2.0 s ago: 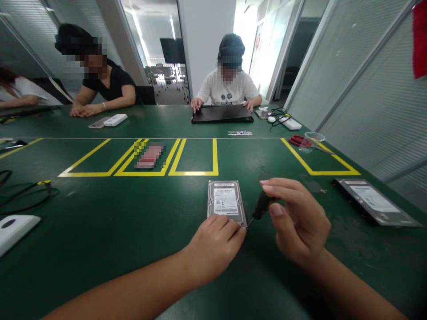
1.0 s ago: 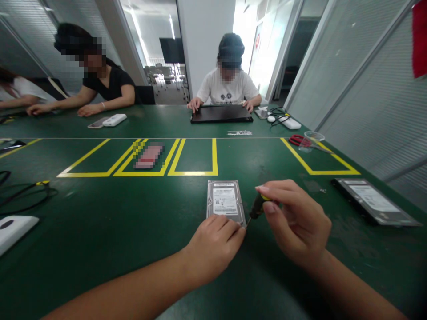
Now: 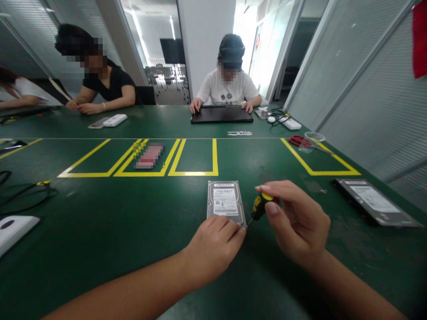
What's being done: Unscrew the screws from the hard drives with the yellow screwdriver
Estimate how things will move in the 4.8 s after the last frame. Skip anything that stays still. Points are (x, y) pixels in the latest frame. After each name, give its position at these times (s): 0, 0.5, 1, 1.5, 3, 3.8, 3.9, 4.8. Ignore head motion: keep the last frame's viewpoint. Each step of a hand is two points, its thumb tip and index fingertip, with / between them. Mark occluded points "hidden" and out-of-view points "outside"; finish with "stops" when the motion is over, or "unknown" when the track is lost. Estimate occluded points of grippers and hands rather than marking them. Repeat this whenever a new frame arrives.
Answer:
right hand: (264, 208)/(262, 190) (264, 206)/(262, 188) (269, 207)/(263, 188) (270, 204)/(270, 191) (271, 210)/(269, 192) (273, 210)/(266, 191) (273, 210)/(267, 192) (269, 207)/(264, 190)

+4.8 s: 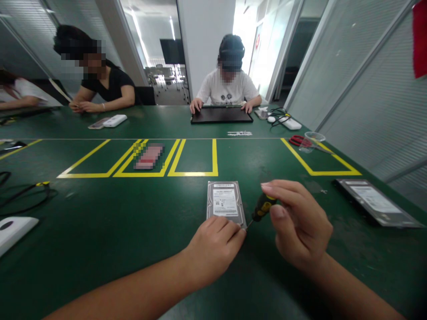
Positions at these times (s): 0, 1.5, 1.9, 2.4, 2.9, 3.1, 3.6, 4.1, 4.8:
yellow and black screwdriver: (264, 206) (261, 207) (262, 207) (258, 203) (258, 199) (260, 197) (267, 186) (250, 195) (247, 196)
left hand: (241, 239)/(246, 232) (241, 239)/(246, 231) (241, 240)/(246, 232) (241, 240)/(245, 233) (240, 241)/(242, 238) (240, 241)/(242, 239) (240, 241)/(241, 239) (241, 244)/(240, 242) (262, 294)/(249, 290)
right hand: (269, 208)/(263, 191) (266, 208)/(270, 195) (256, 212)/(266, 194) (245, 208)/(243, 204) (246, 205)/(243, 204) (249, 201)/(245, 201) (257, 187)/(256, 179) (255, 196)/(243, 186) (253, 198)/(242, 189)

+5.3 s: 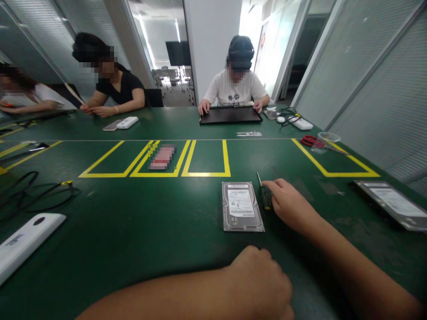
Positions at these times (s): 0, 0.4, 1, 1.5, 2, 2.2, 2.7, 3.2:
silver hard drive with white label: (242, 205) (239, 205) (232, 203) (219, 202) (217, 200) (218, 200) (218, 200) (218, 195)
left hand: (295, 310)/(275, 293) (292, 310)/(274, 292) (295, 313)/(276, 292) (296, 319)/(276, 294) (292, 302)/(292, 275) (290, 291)/(291, 272) (297, 302)/(294, 278) (296, 311)/(285, 291)
right hand: (273, 193)/(262, 184) (240, 204)/(241, 184) (218, 205)/(222, 179) (205, 220)/(205, 183) (198, 228)/(213, 189) (203, 226)/(216, 189) (207, 220)/(218, 193) (212, 209)/(219, 184)

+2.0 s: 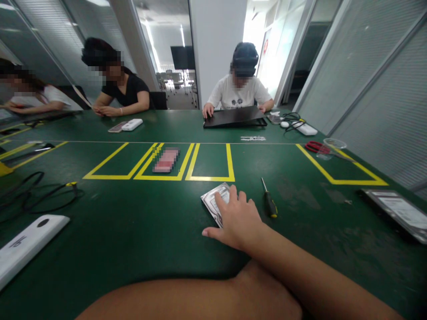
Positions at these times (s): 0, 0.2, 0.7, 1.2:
left hand: (301, 317)/(300, 287) (298, 305)/(299, 284) (307, 318)/(302, 291) outside/(293, 304)
right hand: (203, 234)/(218, 194) (208, 233)/(221, 194) (212, 227)/(223, 199) (217, 216)/(225, 190)

